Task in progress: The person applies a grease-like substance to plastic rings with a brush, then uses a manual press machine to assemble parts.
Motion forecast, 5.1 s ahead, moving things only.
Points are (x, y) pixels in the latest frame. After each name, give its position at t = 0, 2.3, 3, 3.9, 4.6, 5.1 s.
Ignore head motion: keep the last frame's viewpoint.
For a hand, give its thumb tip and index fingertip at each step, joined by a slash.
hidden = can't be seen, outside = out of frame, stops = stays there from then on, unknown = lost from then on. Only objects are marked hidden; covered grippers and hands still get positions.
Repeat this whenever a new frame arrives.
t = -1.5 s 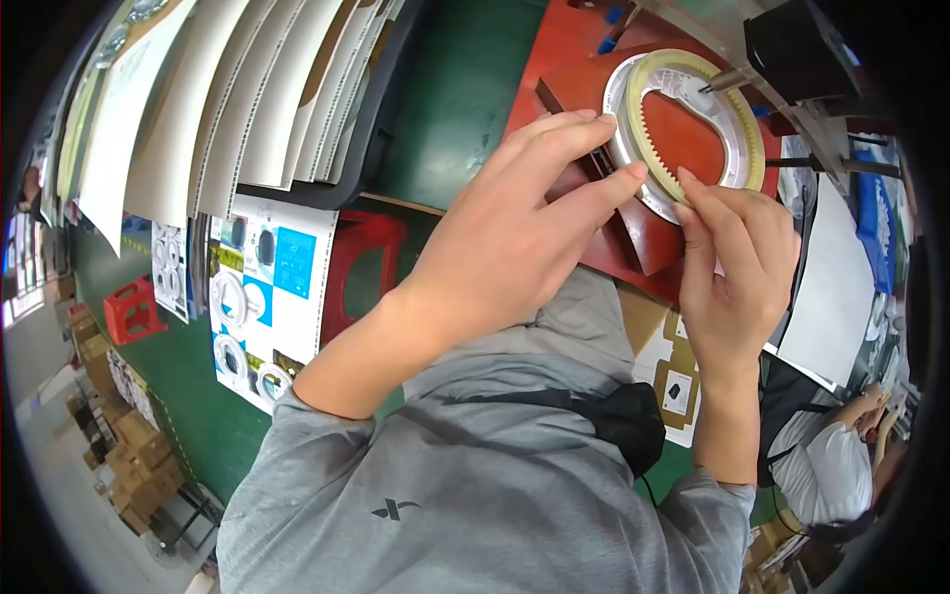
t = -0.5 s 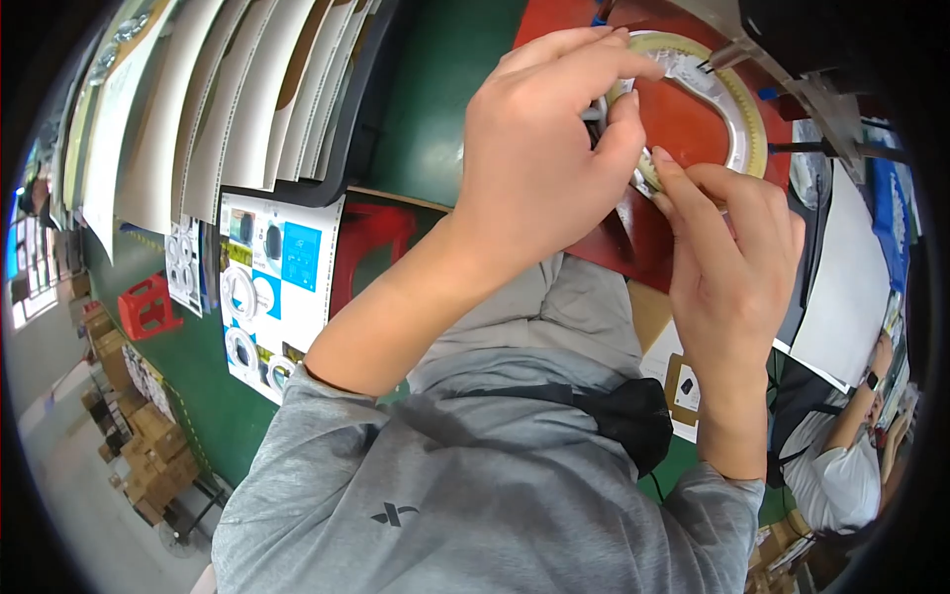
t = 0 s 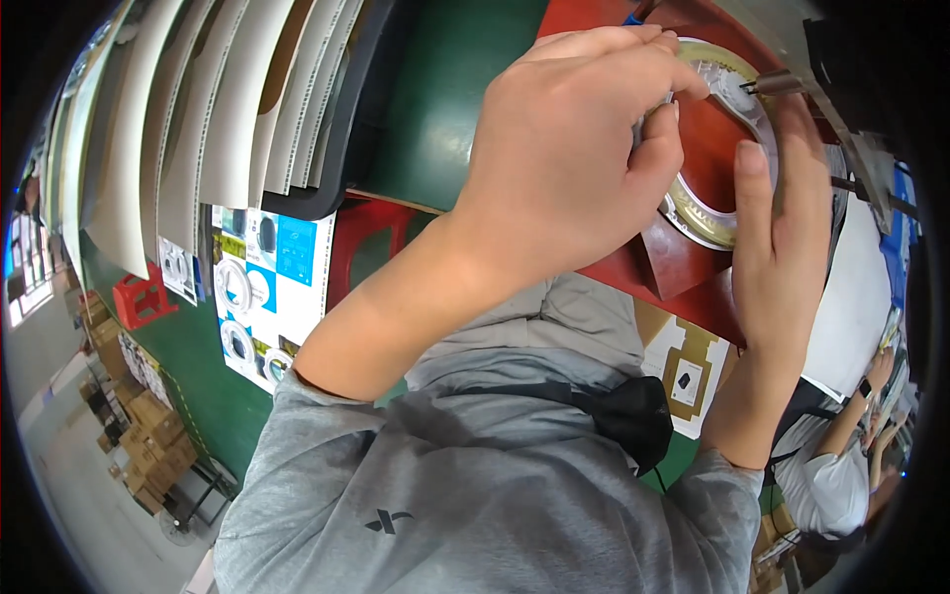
pale yellow toothed ring with clasp: (710, 143) (829, 298) hidden hidden hidden hidden
white ring housing: (704, 148) (821, 298) hidden hidden hidden hidden
white ring housing: (233, 285) (233, 285) (233, 285) (264, 266) (707, 128) (715, 130)
left hand: (661, 106)/(685, 87) (669, 391)/(696, 376) (407, 232)/(412, 231) (284, 264)/(268, 254) (691, 225)/(718, 201) (671, 248)/(713, 233)
right hand: (750, 151)/(778, 95) (852, 346)/(835, 317) (843, 332)/(832, 311) (535, 332)/(524, 321) (682, 330)/(667, 310) (735, 234)/(736, 187)

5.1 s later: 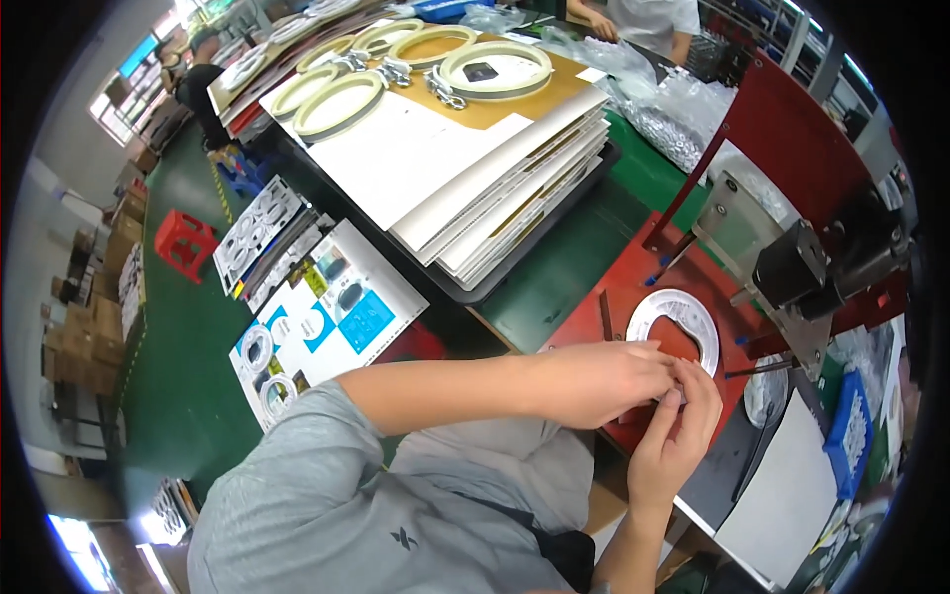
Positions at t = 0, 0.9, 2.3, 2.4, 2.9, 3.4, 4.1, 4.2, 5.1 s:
pale yellow toothed ring with clasp: (496, 70) (541, 156) (642, 470) (641, 467) (637, 469) (632, 472) (698, 462) (690, 458) (657, 479)
black grease brush: (754, 448) (754, 448) (755, 441) (754, 442) (768, 400) (768, 408) (728, 468) (713, 461) (673, 548)
left hand: (634, 400)/(660, 393) (492, 119)/(487, 107) (580, 449)/(600, 423) (579, 447)/(599, 423) (577, 448)/(598, 421) (574, 446)/(597, 421) (646, 398)/(689, 388) (636, 397)/(680, 381) (610, 461)/(641, 462)
right hand: (672, 394)/(679, 370) (602, 434)/(613, 404) (752, 461)/(757, 464) (746, 464)/(751, 469) (771, 426)/(772, 425) (774, 432)/(774, 430) (735, 507)/(742, 492) (729, 504)/(740, 486) (704, 586)/(721, 561)

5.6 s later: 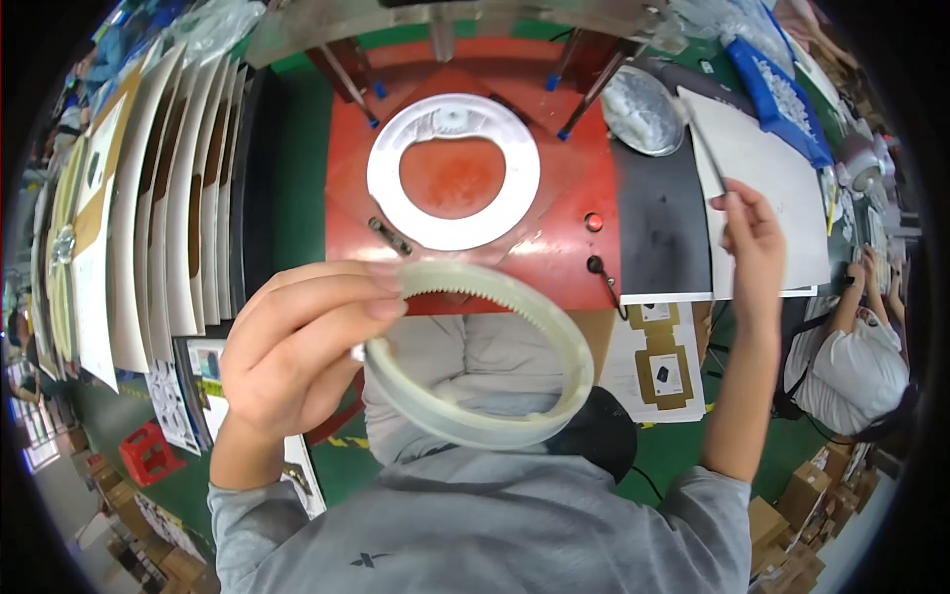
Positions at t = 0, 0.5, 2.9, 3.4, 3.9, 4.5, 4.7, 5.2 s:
pale yellow toothed ring with clasp: (477, 356) (467, 249) (446, 151) (461, 140) (461, 140) (461, 140) (466, 138) (459, 143)
black grease brush: (708, 153) (681, 181) stops
press head with black motor and clear plate: outside outside hidden (461, 22) stops
left hand: (374, 334)/(383, 300) (370, 266)/(363, 226) (499, 200)/(457, 153) (360, 214)/(347, 181) (352, 221)/(343, 186) (368, 225)/(359, 198) (437, 233)/(434, 211) (428, 239)/(421, 226)
right hand: (730, 196)/(722, 183) (684, 206)/(684, 191) unknown

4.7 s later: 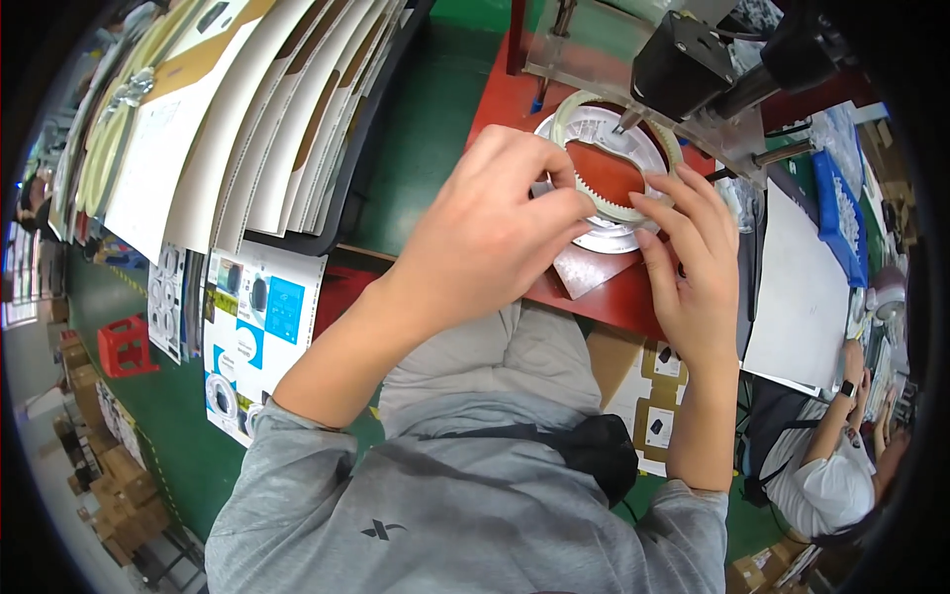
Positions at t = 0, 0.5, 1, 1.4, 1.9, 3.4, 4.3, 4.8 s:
pale yellow toothed ring with clasp: (616, 154) (611, 156) (612, 156) (612, 156) (612, 167) (601, 177) stops
press head with black motor and clear plate: (681, 67) (681, 67) (681, 67) (681, 67) (681, 67) (681, 67) (681, 67) (708, 47)
left hand: (568, 226)/(580, 206) (562, 229)/(567, 215) (545, 221)/(548, 209) (528, 246)/(564, 222) (521, 248)/(565, 216) (550, 150)/(566, 140) (567, 153)/(554, 119) (553, 158)/(526, 134)
right hand: (653, 232)/(646, 199) (639, 231)/(632, 206) (631, 228)/(629, 202) (634, 228)/(630, 200) (624, 240)/(619, 213) (644, 187)/(654, 137) (848, 287)/(868, 236) unknown

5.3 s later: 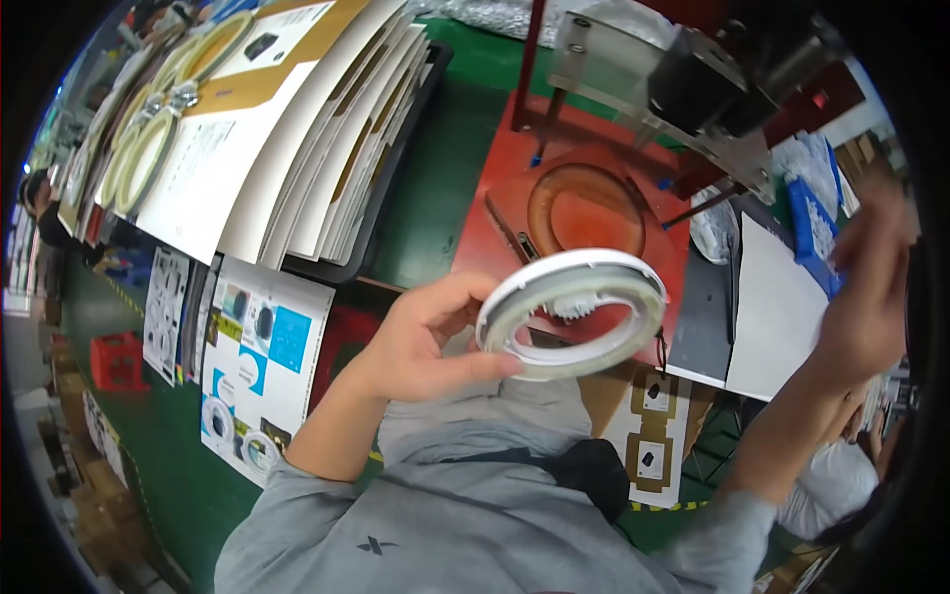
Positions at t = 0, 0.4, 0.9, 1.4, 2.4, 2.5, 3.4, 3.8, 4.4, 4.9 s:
white ring housing: (572, 309) (696, 337) hidden hidden (803, 342) stops
pale yellow toothed ring with clasp: (572, 321) (694, 336) hidden hidden (803, 342) stops
white ring housing: (260, 451) (260, 451) (260, 451) (260, 450) (585, 245) (589, 239) (583, 223) stops
pale yellow toothed ring with clasp: (144, 160) (144, 160) (144, 160) (144, 160) (144, 160) (144, 160) (402, 336) (514, 348) (584, 348) (604, 348)
left hand: (513, 370)/(522, 305) (575, 410)/(593, 373) (283, 353)/(272, 349) (289, 448)/(268, 453) (167, 150)/(146, 125) (166, 140)/(139, 122) (374, 317)/(389, 352) (443, 315)/(431, 320) (508, 321)/(535, 312) (533, 355)/(547, 321)

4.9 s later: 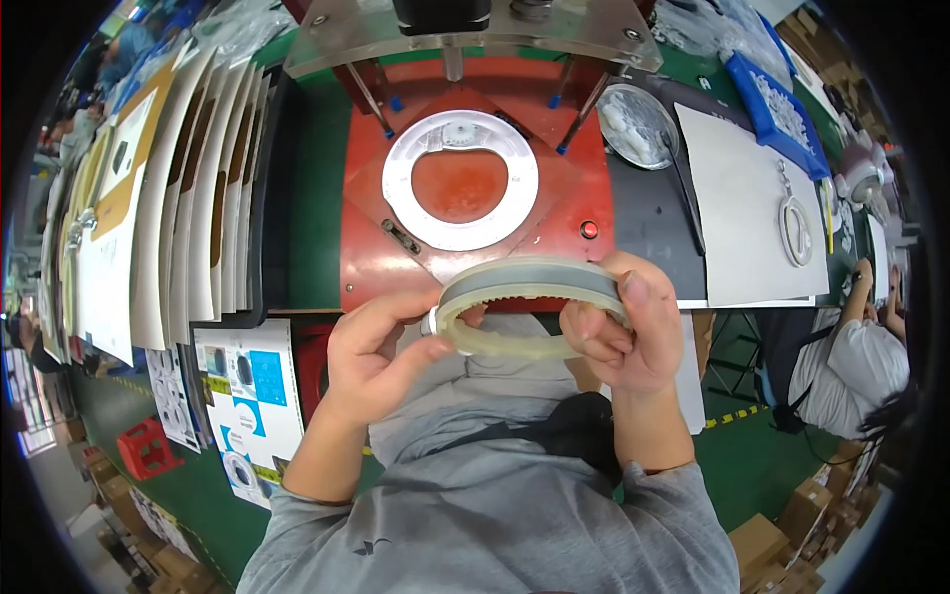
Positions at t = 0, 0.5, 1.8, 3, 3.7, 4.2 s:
pale yellow toothed ring with clasp: (531, 307) (517, 320) (477, 317) (493, 363) (460, 327) (441, 219)
black grease brush: (686, 196) (677, 177) (695, 210) (638, 390) (679, 171) (668, 190)
left hand: (443, 341)/(447, 300) (440, 341)/(438, 300) (424, 288)/(443, 236) (465, 366)/(483, 349) (367, 314)/(369, 273) (407, 219)/(386, 203)
right hand: (639, 278)/(590, 328) (689, 201)/(702, 196) (721, 247)/(700, 231) (717, 410)/(707, 354) (696, 202)/(700, 187) (495, 280)/(503, 243)

